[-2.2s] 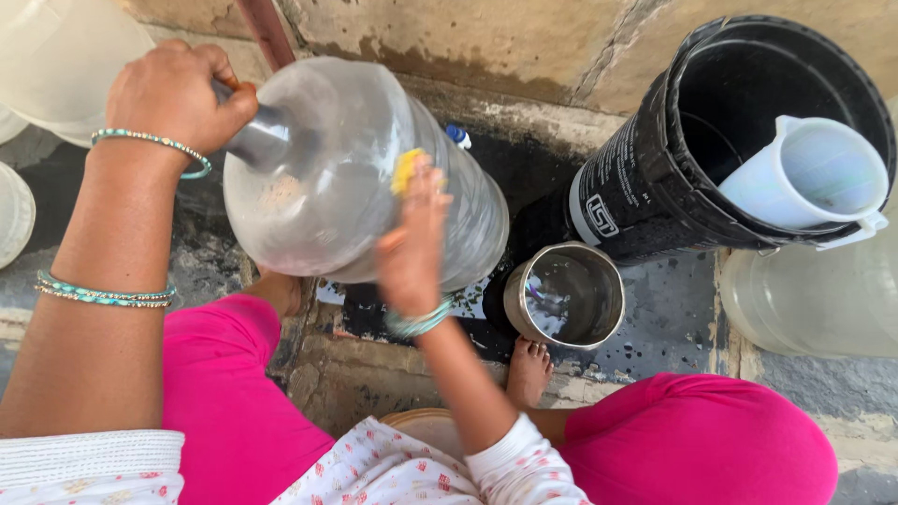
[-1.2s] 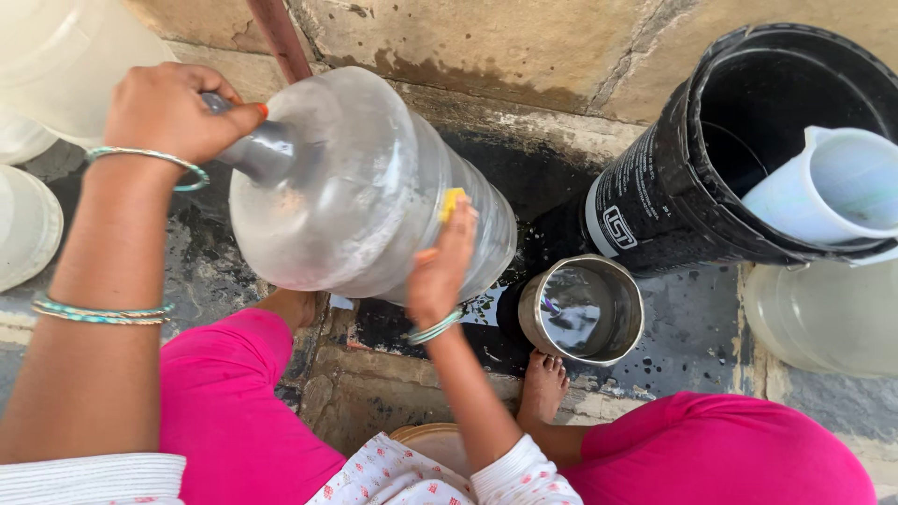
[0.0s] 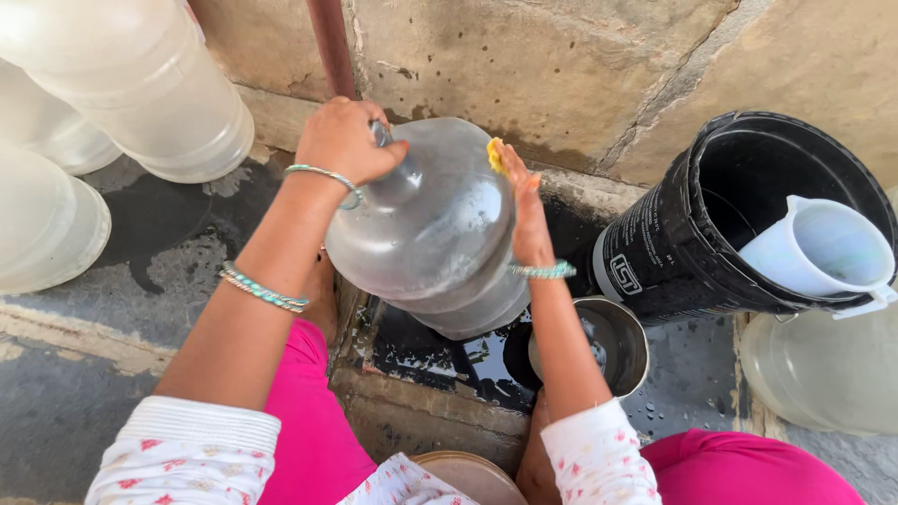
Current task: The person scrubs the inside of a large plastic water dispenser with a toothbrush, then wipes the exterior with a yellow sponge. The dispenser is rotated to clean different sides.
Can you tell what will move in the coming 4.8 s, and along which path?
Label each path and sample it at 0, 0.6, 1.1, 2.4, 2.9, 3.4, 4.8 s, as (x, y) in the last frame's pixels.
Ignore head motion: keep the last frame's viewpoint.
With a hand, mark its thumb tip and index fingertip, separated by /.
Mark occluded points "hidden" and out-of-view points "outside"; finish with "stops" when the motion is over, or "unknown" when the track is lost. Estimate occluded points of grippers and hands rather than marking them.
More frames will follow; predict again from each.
large clear plastic water dispenser: (428, 224) (442, 232) (454, 213) (417, 203) (421, 202) (419, 204) (412, 199)
yellow sponge: (495, 154) (479, 128) (409, 239) (471, 232) (534, 279) (532, 278) (526, 262)
left hand: (403, 145)/(380, 127) (419, 141)/(408, 138) (415, 135)/(403, 132) (345, 135)/(335, 127) (342, 130)/(333, 123) (327, 140)/(321, 132) (327, 131)/(324, 122)
right hand: (535, 177)/(503, 140) (472, 137)/(479, 120) (362, 321)/(390, 243) (486, 268)/(491, 222) (554, 279)/(531, 267) (565, 276)/(535, 259) (534, 273)/(530, 255)

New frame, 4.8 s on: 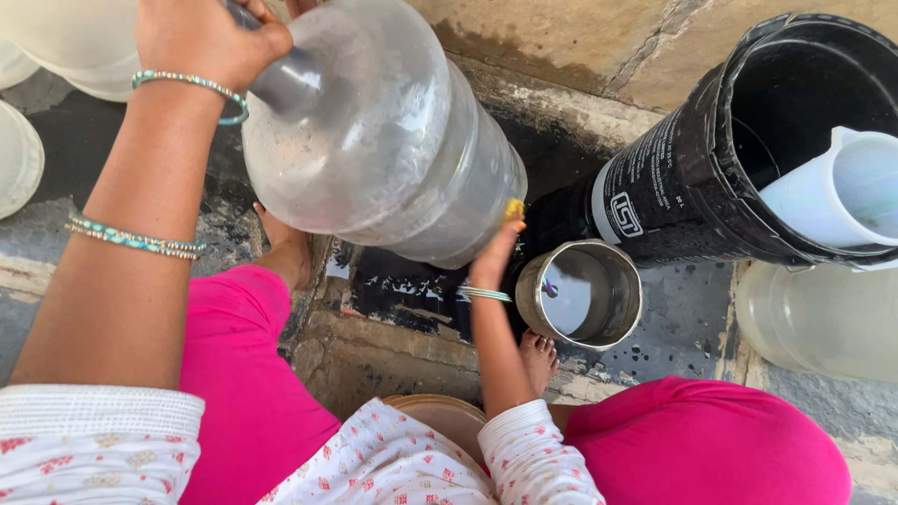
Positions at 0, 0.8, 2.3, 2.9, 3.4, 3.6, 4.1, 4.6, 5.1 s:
large clear plastic water dispenser: (376, 135) (379, 130) (384, 146) (381, 150) (403, 148) (391, 153) (411, 149) (392, 143) (382, 149)
yellow sponge: (514, 210) (505, 229) (464, 124) (387, 218) (349, 188) (395, 132) (339, 152) (455, 184) (485, 183)
left hand: (261, 42)/(256, 29) (252, 39)/(242, 26) (300, 31)/(276, 8) (306, 38)/outside (341, 32)/outside (355, 45)/outside (364, 46)/outside (344, 42)/outside (307, 39)/(301, 32)
right hand: (522, 224)/(519, 202) (531, 235)/(509, 226) (447, 172)/(470, 129) (336, 286)/(359, 217) (317, 287)/(337, 197) (351, 210)/(392, 143) (260, 228)/(275, 153) (387, 249)/(442, 185) (455, 238)/(489, 186)

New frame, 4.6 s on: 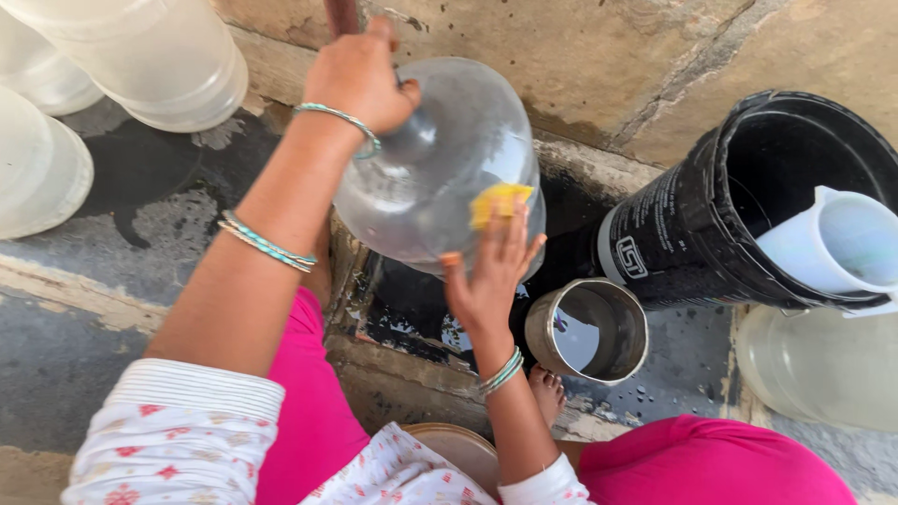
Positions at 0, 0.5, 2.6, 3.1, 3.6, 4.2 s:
large clear plastic water dispenser: (442, 168) (432, 174) hidden hidden (421, 179) (427, 177)
yellow sponge: (500, 203) (519, 206) (452, 235) (533, 271) (528, 251) (519, 216)
left hand: (410, 84)/(382, 41) (379, 81)/(374, 75) unknown
right hand: (438, 258)/(487, 205) (493, 254)/(520, 210) (410, 294)/(458, 240) (556, 277)/(532, 265) (569, 280)/(523, 270) (510, 229)/(525, 208)

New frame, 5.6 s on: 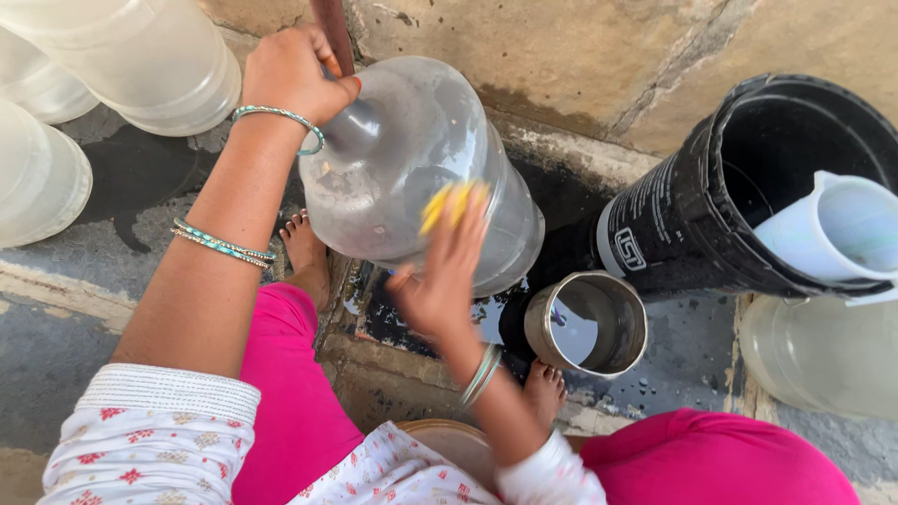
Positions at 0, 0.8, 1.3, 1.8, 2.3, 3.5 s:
yellow sponge: (452, 205) (412, 234) (428, 114) (498, 132) (482, 205) hidden
left hand: (354, 89)/(326, 81) (356, 79)/(333, 69) (355, 80)/(335, 74) (357, 81)/(335, 74) (346, 77)/(329, 68) (299, 89)/(287, 84)
right hand: (397, 269)/(455, 196) (353, 308)/(389, 232) (374, 179)/(411, 116) (501, 149)/(505, 120) (453, 249)/(491, 204) (555, 271)/(507, 260)

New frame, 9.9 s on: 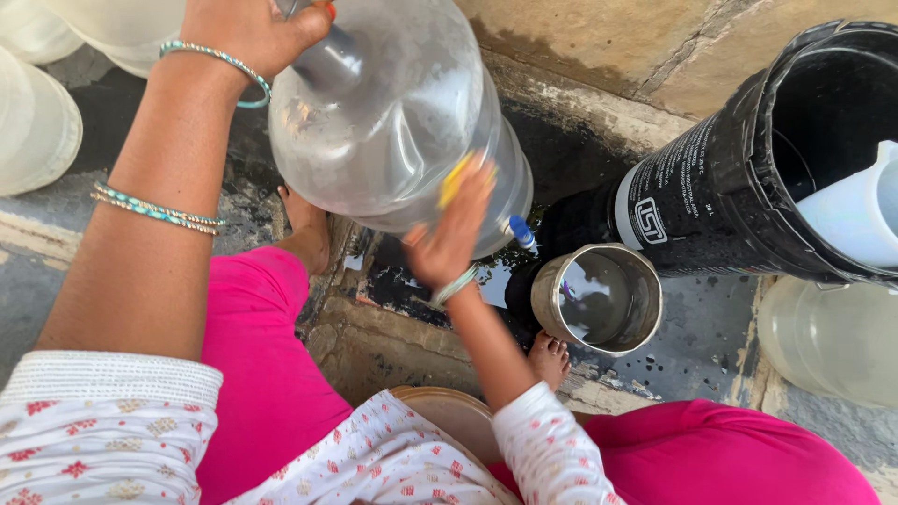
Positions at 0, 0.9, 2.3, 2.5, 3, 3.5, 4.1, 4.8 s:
large clear plastic water dispenser: (396, 123) (406, 151) (421, 138) (424, 136) (430, 147) (372, 128) stops
yellow sponge: (460, 178) (470, 120) (520, 170) (462, 186) (529, 190) (444, 195) (490, 182) hidden
left hand: (326, 22)/(298, 10) (373, 60)/(344, 15) (438, 49)/(417, 32) (452, 53)/(428, 33) (427, 71)/(411, 48) (295, 57)/(274, 47) (293, 54)/(277, 48) (284, 54)/(281, 44)
right hand: (430, 214)/(469, 159) (468, 177)/(469, 106) (499, 201)/(531, 152) (392, 253)/(452, 185) (544, 212)/(540, 172) (417, 245)/(462, 197) (495, 190)/(502, 177) (515, 168)/(523, 173)

